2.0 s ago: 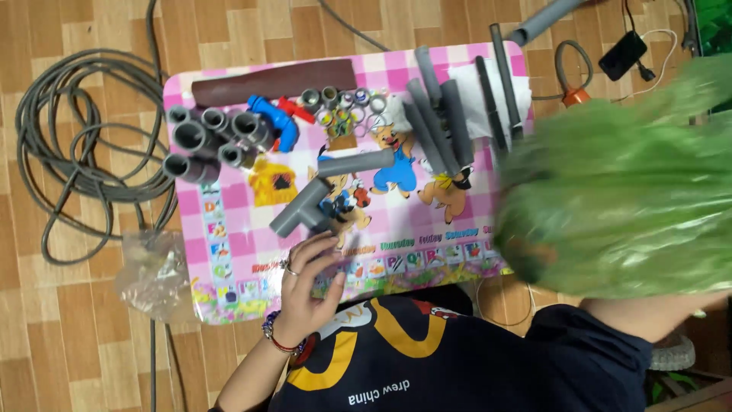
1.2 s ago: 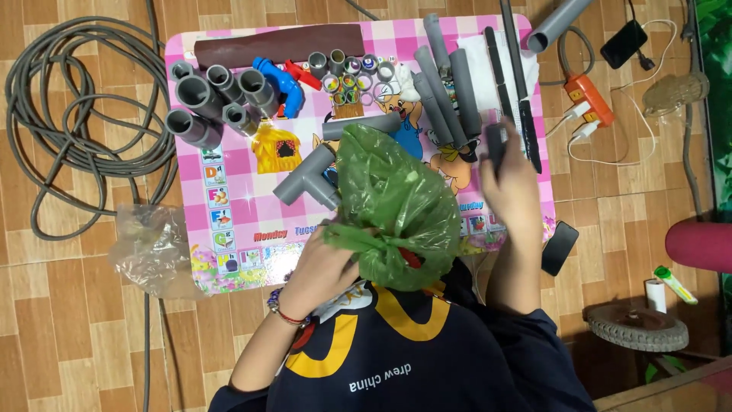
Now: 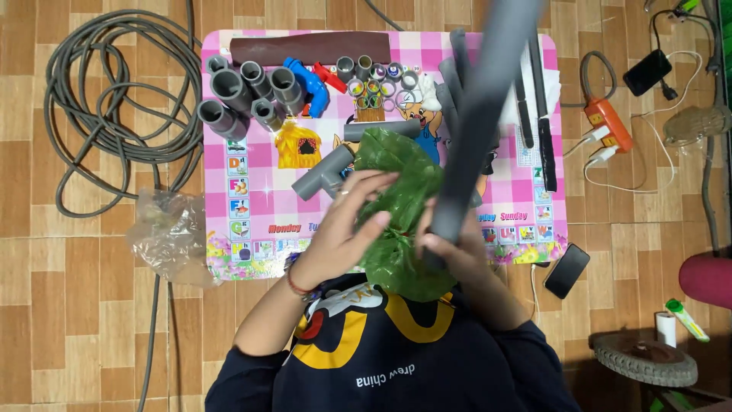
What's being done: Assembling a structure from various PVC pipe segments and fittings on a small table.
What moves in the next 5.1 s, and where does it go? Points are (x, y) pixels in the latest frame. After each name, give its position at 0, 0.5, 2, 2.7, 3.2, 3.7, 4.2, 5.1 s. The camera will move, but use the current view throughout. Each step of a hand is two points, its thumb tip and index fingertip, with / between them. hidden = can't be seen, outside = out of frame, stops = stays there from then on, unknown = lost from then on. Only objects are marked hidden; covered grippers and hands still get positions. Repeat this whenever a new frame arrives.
green plastic bag: (400, 215) (400, 215) (365, 223) (364, 212) (404, 198) (411, 201) (397, 207) (384, 195)
long gray PVC pipe: (483, 120) (380, 120) (98, 248) (190, 214) (194, 228) stops
left hand: (387, 213)/(397, 177) (357, 180)/(396, 170) (141, 259)/(123, 266) (206, 243)/(205, 246) (310, 241)/(305, 218) (423, 259)/(424, 228) (399, 272)/(371, 271) (374, 210)/(372, 187)
right hand: (427, 235)/(429, 199) (366, 248)/(385, 198) (408, 237)/(402, 234) (401, 266)/(390, 236) (478, 212)/(466, 203) (485, 224)/(489, 226) (420, 251)/(425, 238) (399, 212)/(407, 179)

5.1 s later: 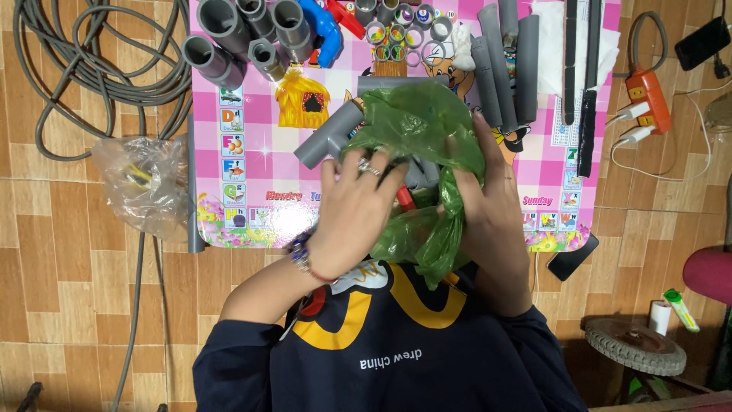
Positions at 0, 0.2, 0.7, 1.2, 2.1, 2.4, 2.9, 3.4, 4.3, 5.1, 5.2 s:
green plastic bag: (423, 172) (432, 172) (440, 176) (439, 186) (430, 230) stops
narrow gray PVC insert piece: hidden hidden (363, 167) (369, 183) (370, 215) (382, 212) (393, 209) (379, 207) (387, 190) (396, 241) (397, 247)
gray PVC coupling sleeve: (421, 172) (429, 169) (420, 176) (428, 202) (407, 226) (420, 218) (422, 201) (543, 135) (454, 143) (412, 217) (420, 218)
left hand: (399, 184)/(401, 157) (408, 177)/(415, 165) (379, 184)/(374, 154) (384, 209)/(380, 173) (389, 212)/(384, 206) (396, 212)/(391, 195) (405, 218)/(393, 207) (394, 234)/(392, 231) (404, 205)/(386, 173) (412, 242)/(400, 245) (408, 254)/(400, 247)
right hand: (431, 190)/(445, 152) (446, 176)/(468, 127) (467, 192)/(474, 128) (449, 282)/(454, 218) (402, 236)/(406, 215) (414, 227)/(415, 204) (437, 169)/(438, 180) (525, 90)/(546, 115) (451, 166)/(457, 122) (416, 225)/(402, 204) (430, 225)/(411, 205)

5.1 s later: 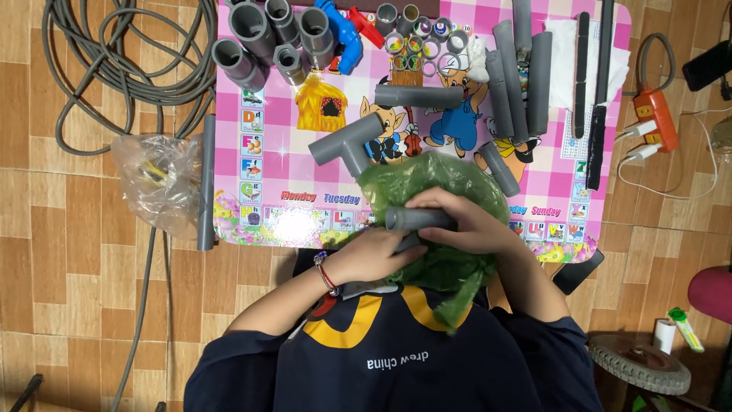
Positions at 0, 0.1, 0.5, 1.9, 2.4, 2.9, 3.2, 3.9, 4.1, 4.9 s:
narrow gray PVC insert piece: (403, 243) (403, 248) (387, 196) (398, 215) (399, 211) (401, 193) (394, 175) (403, 132) (379, 105) (336, 108)
gray PVC coupling sleeve: (420, 219) (427, 220) (465, 198) (454, 214) (451, 209) (455, 196) (433, 185) (438, 156) (425, 135) (393, 128)
medium gray PVC pipe: (522, 23) (522, 23) (522, 23) (522, 23) (522, 23) (522, 23) (522, 23) (522, 23) (522, 23) (538, 50)
left hand: (418, 243)/(407, 246) (414, 255)/(406, 249) (404, 214)/(399, 179) (416, 237)/(401, 199) (420, 232)/(404, 197) (425, 220)/(425, 157) (395, 155)/(410, 143) (410, 143)/(418, 127) (400, 117)/(404, 111) (339, 109)/(369, 98)
right hand: (423, 227)/(410, 206) (437, 227)/(419, 207) (455, 215)/(459, 181) (439, 226)/(438, 200) (440, 220)/(435, 195) (442, 210)/(438, 180) (431, 198)/(429, 171) (418, 174)/(430, 163) (447, 112)/(443, 102) (526, 67)/(534, 53)

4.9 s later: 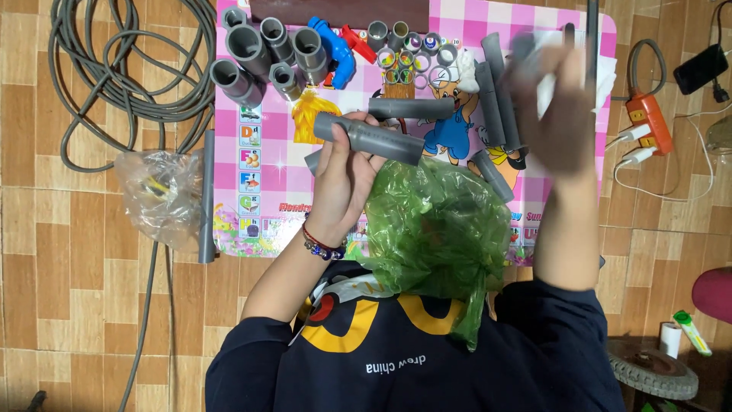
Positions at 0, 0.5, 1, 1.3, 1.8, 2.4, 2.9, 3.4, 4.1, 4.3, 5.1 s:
narrow gray PVC insert piece: (332, 126) (327, 145) hidden hidden hidden (439, 148) (458, 196) (449, 125) (457, 130) stops
gray PVC coupling sleeve: (387, 143) (384, 160) (378, 170) (386, 183) (390, 187) (413, 171) (417, 231) (390, 217) (388, 204) (391, 208) (363, 200)
medium gray PVC pipe: (524, 66) (458, 171) (446, 182) (447, 184) (451, 189) (464, 132) (492, 178) (471, 187) (442, 198) (442, 207) (478, 188)
left hand: (334, 127)/(363, 115) (335, 147)/(356, 129) (389, 170)/(388, 140) (394, 183)/(398, 158) (391, 181)/(400, 159) (426, 178)/(427, 136) (433, 206)/(460, 208) (401, 228)/(403, 198) (408, 212)/(400, 192) (407, 218)/(403, 203) (389, 215)/(375, 187)
right hand: (513, 82)/(521, 69) (444, 171)/(452, 161) (453, 179)/(450, 172) (452, 180)/(443, 175) (464, 189)/(451, 168) (431, 162)/(443, 145) (454, 199)/(445, 187) (449, 135)/(459, 116) (424, 202)/(427, 176) (426, 222)/(430, 189) (470, 205)/(468, 176)

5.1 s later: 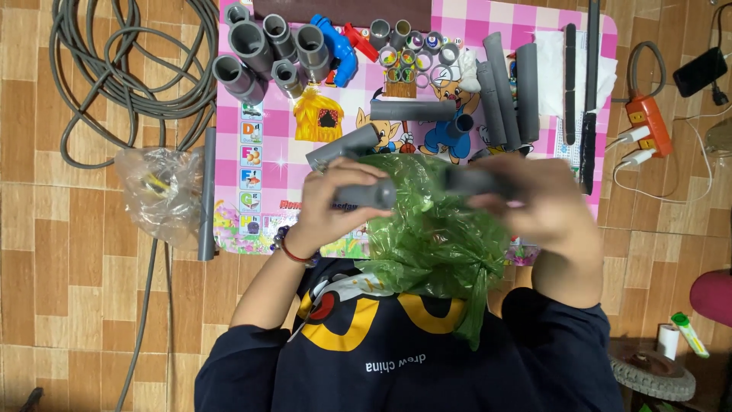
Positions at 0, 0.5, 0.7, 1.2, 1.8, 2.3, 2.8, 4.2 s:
narrow gray PVC insert piece: (460, 126) (460, 126) (460, 126) (460, 126) (460, 126) (460, 126) (453, 122) (425, 187)
gray PVC coupling sleeve: (364, 196) (376, 190) (375, 185) (386, 194) (386, 200) (311, 174) (365, 189) (384, 203)
medium gray PVC pipe: (480, 183) (456, 191) (464, 176) (444, 189) (441, 191) (534, 109) hidden (451, 161)
left hand: (390, 211)/(376, 183) (397, 210)/(391, 176) (399, 196)/(392, 161) (405, 205)/(406, 179) (399, 204)/(401, 182) (328, 182)/(314, 147) (372, 198)/(376, 165) (400, 210)/(401, 184)
right hand: (471, 201)/(470, 172) (461, 199)/(453, 173) (465, 189)/(459, 159) (445, 194)/(431, 182) (430, 194)/(420, 181) (522, 133)/(546, 93) (450, 131)/(460, 104) (437, 190)/(429, 165)

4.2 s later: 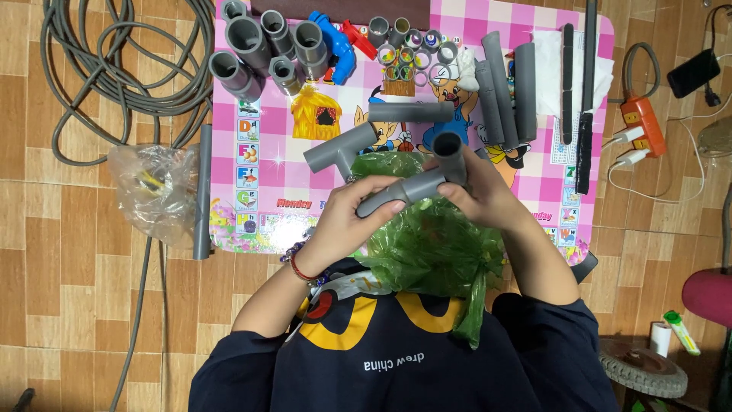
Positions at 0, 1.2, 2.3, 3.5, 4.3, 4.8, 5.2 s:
green plastic bag: (432, 231) (432, 231) (432, 231) (432, 231) (432, 231) (432, 231) (442, 205)
short gray PVC pipe: (493, 178) (493, 178) (493, 178) (497, 175) (481, 193) (471, 199) (413, 222)
narrow gray PVC insert piece: (426, 183) (447, 89) (440, 93) (464, 228) (448, 176) (429, 167) (387, 200)
gray PVC coupling sleeve: (383, 200) (426, 144) (420, 147) (416, 238) (423, 205) (413, 200) (383, 230)
medium gray PVC pipe: (451, 158) (601, 86) (520, 84) stops
left hand: (400, 207)/(401, 180) (414, 118)/(446, 144) (413, 124)/(449, 114) (425, 261)/(439, 213) (458, 212)/(443, 182) (442, 215)/(435, 205) (429, 264)/(438, 255)
right hand: (437, 187)/(429, 162) (569, 99)/(549, 102) (586, 96)/(583, 58) (505, 199)/(504, 176) (487, 190)/(479, 177) (478, 203)/(473, 175) (457, 262)/(455, 254)

